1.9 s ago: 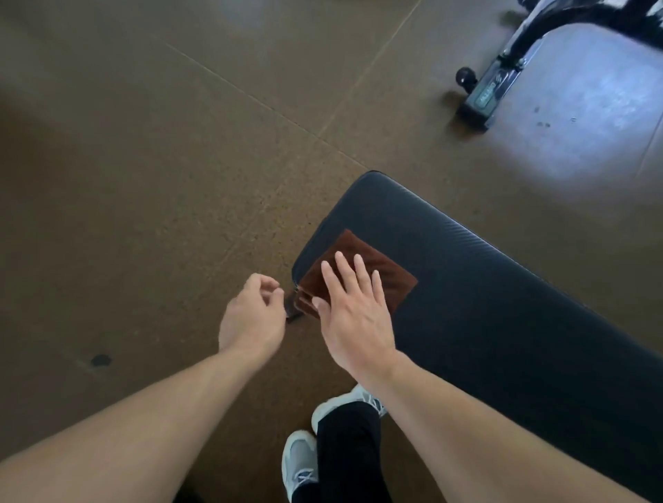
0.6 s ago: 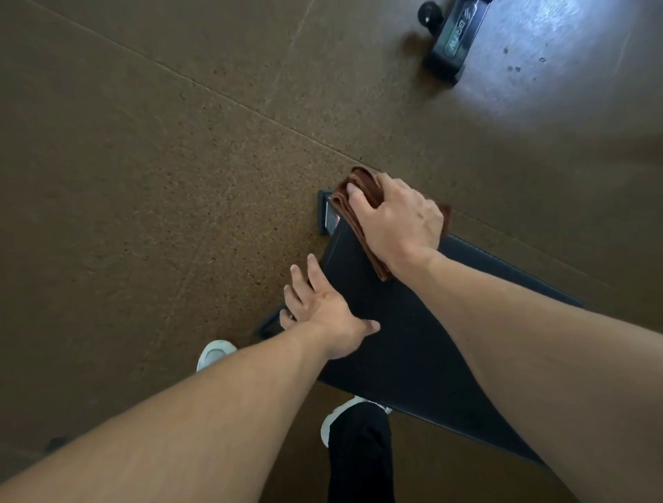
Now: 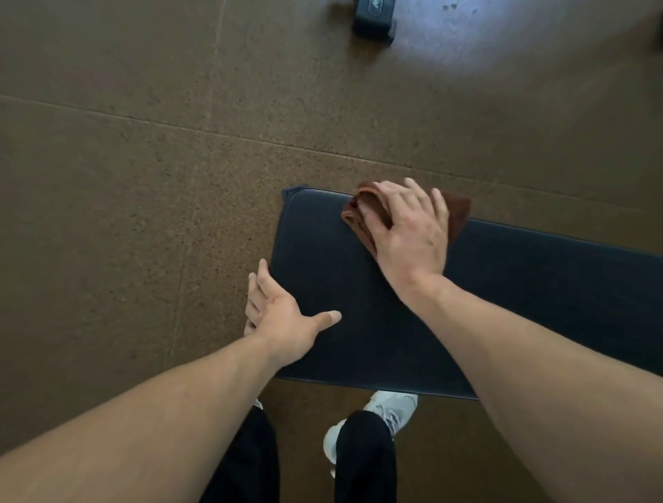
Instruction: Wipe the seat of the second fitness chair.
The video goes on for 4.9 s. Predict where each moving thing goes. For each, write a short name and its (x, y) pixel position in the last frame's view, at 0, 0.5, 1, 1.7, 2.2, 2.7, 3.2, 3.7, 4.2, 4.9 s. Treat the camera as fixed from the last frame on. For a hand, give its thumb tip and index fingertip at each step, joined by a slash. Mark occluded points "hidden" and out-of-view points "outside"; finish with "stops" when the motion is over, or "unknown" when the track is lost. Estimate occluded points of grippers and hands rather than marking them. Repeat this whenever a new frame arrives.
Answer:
brown cleaning cloth: (402, 216) (423, 238) (396, 291) (296, 337) (304, 345) (442, 362) (340, 356) (447, 361) (421, 365) (488, 371)
left hand: (336, 310)/(257, 259) (339, 311)/(261, 256) (310, 282)/(255, 256) (238, 422)/(232, 393) (288, 433)/(260, 391) (391, 439)/(355, 387) (384, 467)/(325, 446) outside/(357, 471) (447, 502)/(397, 466) (409, 349)/(377, 319)
right hand: (366, 202)/(373, 186) (409, 236)/(422, 181) (377, 317)/(365, 289) (309, 383)/(265, 363) (298, 377)/(250, 361) (452, 411)/(434, 388) (343, 375)/(294, 387) (461, 385)/(415, 380) (435, 398)/(409, 389) (495, 389)/(461, 373)

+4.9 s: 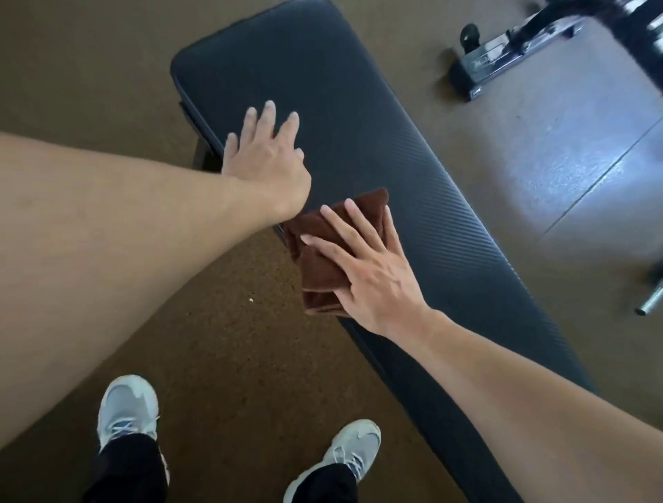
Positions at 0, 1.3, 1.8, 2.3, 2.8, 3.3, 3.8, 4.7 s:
brown cleaning cloth: (337, 249) (414, 215) (411, 146) (352, 66) (370, 77) (410, 131) (412, 141) (509, 269)
left hand: (293, 146)/(291, 104) (329, 249)/(314, 109) (359, 155)/(341, 23) (352, 155)/(329, 37) (352, 150)/(332, 30) (360, 154)/(342, 21) (358, 163)/(356, 42) (474, 301)/(461, 175)
right hand: (328, 273)/(314, 229) (384, 230)/(391, 186) (408, 152)/(420, 116) (352, 19)/(344, 45) (365, 56)/(359, 50) (402, 123)/(401, 106) (407, 119)/(417, 106) (504, 269)/(509, 229)

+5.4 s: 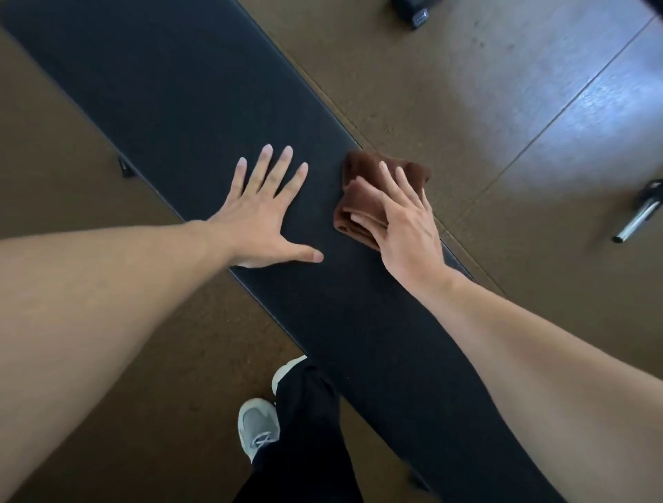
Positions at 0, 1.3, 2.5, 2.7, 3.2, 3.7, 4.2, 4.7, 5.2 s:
brown cleaning cloth: (378, 197) (256, 263) (417, 441) (400, 360) (404, 285) (522, 376) (441, 270) (531, 376) (483, 462)
left hand: (327, 260)/(305, 161) (245, 382)/(210, 331) (290, 432)/(278, 379) (310, 402)/(308, 348) (358, 395)/(331, 344) (469, 427)/(427, 317) (477, 430)/(431, 316) (473, 429)/(432, 317) (405, 471)/(391, 426)
right hand: (358, 213)/(361, 179) (251, 312)/(214, 271) (407, 486)/(388, 439) (379, 381)/(381, 331) (384, 305)/(382, 259) (495, 384)/(518, 344) (436, 260)/(435, 222) (509, 395)/(519, 358) (461, 494)/(456, 446)

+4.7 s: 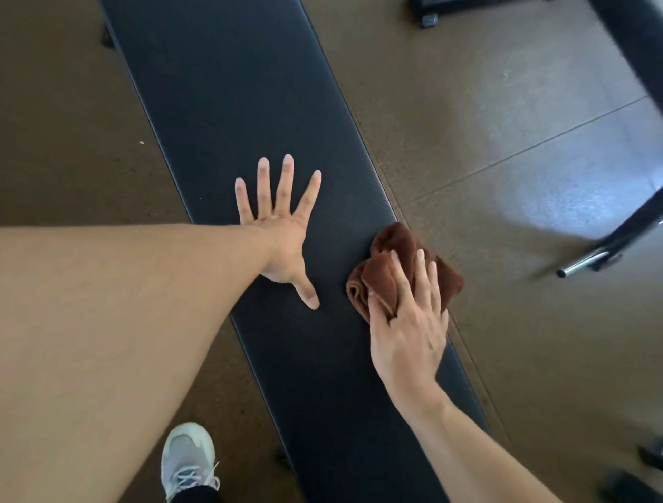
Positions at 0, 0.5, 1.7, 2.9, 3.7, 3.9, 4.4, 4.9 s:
brown cleaning cloth: (399, 275) (315, 342) (236, 300) outside outside (436, 460) (474, 439) (448, 374)
left hand: (319, 308)/(311, 169) (219, 311)/(225, 262) (175, 387)/(170, 335) outside (327, 448)/(310, 396) (349, 403)/(338, 352) (398, 365)/(379, 313) (428, 300)/(388, 254)
right hand: (372, 291)/(393, 253) (280, 376)/(294, 321) (232, 356)/(206, 323) outside outside (417, 485)/(419, 422) (480, 429)/(487, 390) (455, 352)/(443, 332)

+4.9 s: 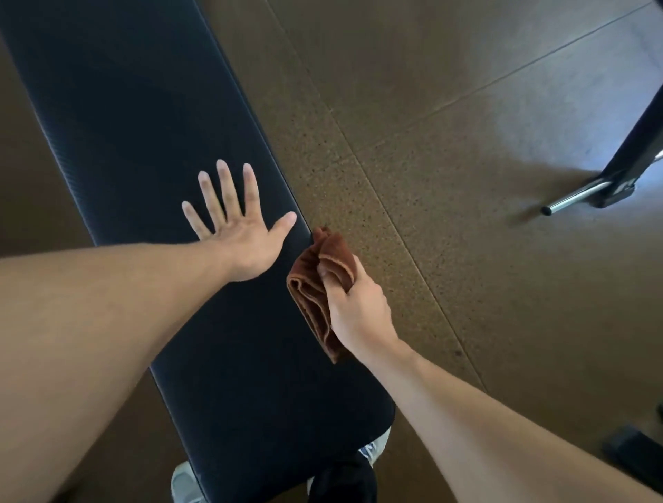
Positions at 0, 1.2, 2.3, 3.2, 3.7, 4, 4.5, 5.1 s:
brown cleaning cloth: (323, 288) (273, 149) (290, 308) (242, 463) (321, 440) (364, 414) (396, 432) hidden
left hand: (294, 212)/(247, 166) (324, 226)/(243, 166) (265, 415)/(212, 381) outside outside outside/(225, 462) (324, 454)/(275, 422) unknown
right hand: (322, 262)/(326, 249) (260, 141)/(253, 129) (272, 344)/(258, 285) (270, 499)/(198, 491) (367, 446)/(309, 483) (401, 417)/(342, 454) (444, 456)/(372, 445) unknown

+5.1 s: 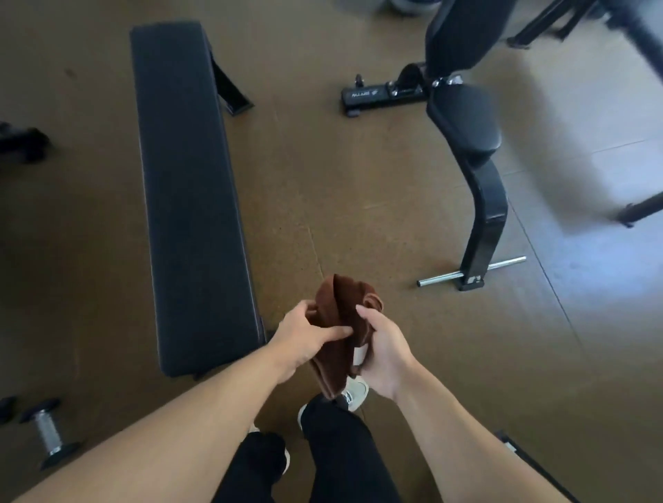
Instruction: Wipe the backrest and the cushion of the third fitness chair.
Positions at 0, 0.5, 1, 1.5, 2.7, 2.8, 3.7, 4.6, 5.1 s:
brown cleaning cloth: (343, 330) (482, 242) (442, 128) (432, 64) outside outside outside outside outside
left hand: (354, 326)/(331, 310) (379, 237)/(364, 240) (397, 90)/(435, 134) (436, 53)/(434, 42) outside outside outside outside outside
right hand: (359, 314)/(336, 321) (492, 229)/(477, 238) (460, 107)/(450, 112) (460, 26)/(463, 49) outside outside outside outside outside

